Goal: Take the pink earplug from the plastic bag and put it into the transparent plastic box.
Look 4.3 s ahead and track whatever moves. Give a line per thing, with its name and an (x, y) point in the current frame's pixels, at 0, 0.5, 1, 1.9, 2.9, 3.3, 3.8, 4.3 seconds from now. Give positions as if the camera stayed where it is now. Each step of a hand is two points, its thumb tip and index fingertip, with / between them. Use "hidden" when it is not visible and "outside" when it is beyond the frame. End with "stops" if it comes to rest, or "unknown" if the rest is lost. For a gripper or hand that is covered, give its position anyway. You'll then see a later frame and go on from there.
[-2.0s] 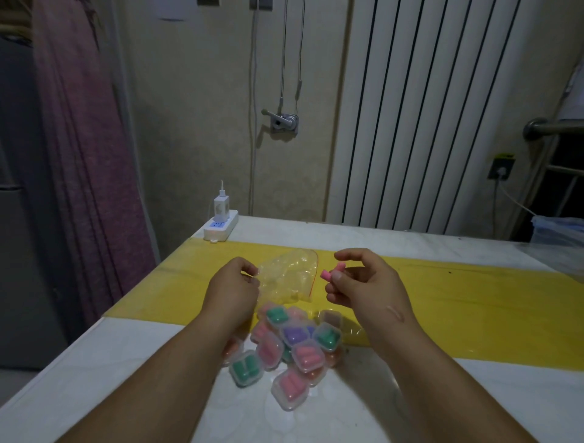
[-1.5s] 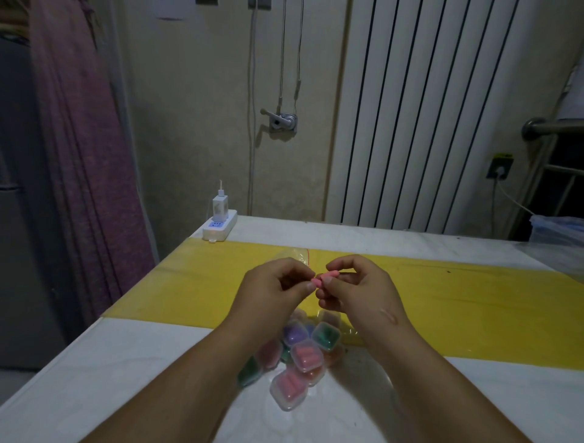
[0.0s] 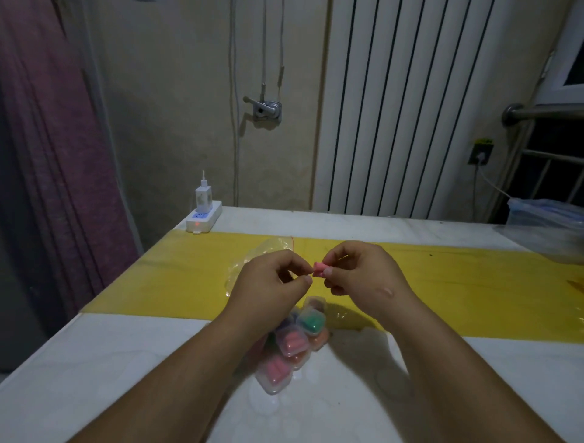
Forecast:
pair of pink earplugs: (319, 269) (346, 267) (343, 262) (302, 280) (301, 276) (302, 279) (296, 286) (295, 283)
small transparent plastic box: hidden hidden (360, 349) (280, 253) (289, 251) (288, 262) stops
left hand: (308, 274)/(314, 270) (370, 350)/(384, 335) (361, 355)/(369, 340) (278, 254)/(290, 237) (281, 268)/(291, 235) (292, 273)/(288, 249) (289, 272)/(285, 258) (291, 272)/(288, 263)
right hand: (315, 268)/(322, 268) (343, 267)/(349, 264) (343, 257)/(347, 257) (305, 277)/(298, 272) (303, 259)/(296, 267) (304, 261)/(295, 268) (295, 269)/(288, 274) (295, 273)/(292, 287)

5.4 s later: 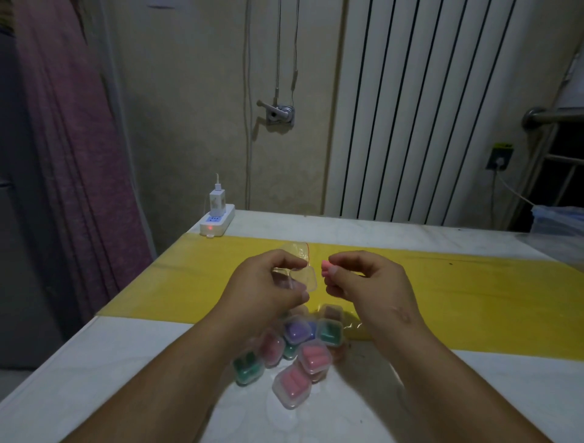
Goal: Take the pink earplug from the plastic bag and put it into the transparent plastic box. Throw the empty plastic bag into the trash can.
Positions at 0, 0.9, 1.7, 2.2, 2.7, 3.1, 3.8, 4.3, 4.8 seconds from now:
pair of pink earplugs: (326, 268) (306, 277) (315, 277) (311, 272) (313, 273) (319, 273) hidden hidden hidden
small transparent plastic box: (298, 279) (295, 276) (304, 275) (311, 272) (313, 272) (319, 272) hidden hidden hidden
clear plastic zip bag: (297, 250) (297, 250) (297, 250) (297, 250) (297, 250) (297, 250) (278, 270) (287, 267) (288, 265)
left hand: (306, 295)/(309, 265) (310, 292)/(308, 262) (306, 284)/(305, 263) (300, 264)/(312, 247) (288, 242)/(304, 247) (293, 260)/(299, 254) (236, 288)/(240, 293) (250, 284)/(263, 279) (280, 282)/(284, 274)
right hand: (326, 265)/(327, 261) (313, 268)/(308, 266) (313, 270)/(321, 265) (324, 255)/(321, 265) (314, 263)/(312, 272) (323, 262)/(319, 266) (322, 274)/(316, 271) (320, 277)/(313, 274) (317, 278)/(309, 276)

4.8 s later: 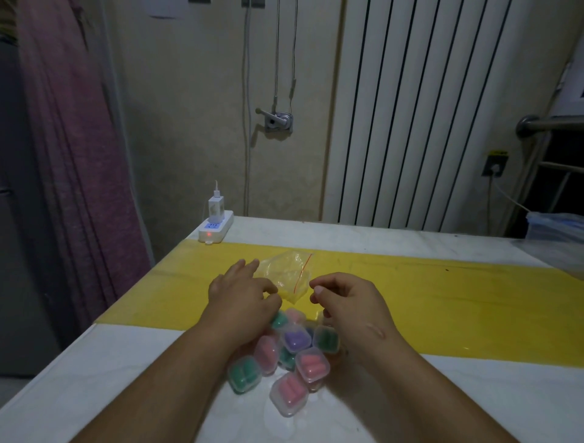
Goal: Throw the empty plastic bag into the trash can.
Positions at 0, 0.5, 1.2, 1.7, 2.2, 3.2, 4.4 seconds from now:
clear plastic zip bag: (286, 273) (306, 256) (329, 261) (315, 267) (284, 249) outside outside
left hand: (278, 289)/(281, 281) (266, 271)/(281, 261) (312, 291)/(321, 273) (312, 287)/(307, 261) (263, 259)/(277, 251) outside outside
right hand: (314, 285)/(306, 283) (310, 283)/(308, 249) (331, 267)/(330, 258) (316, 275)/(326, 270) (314, 266)/(307, 257) outside outside

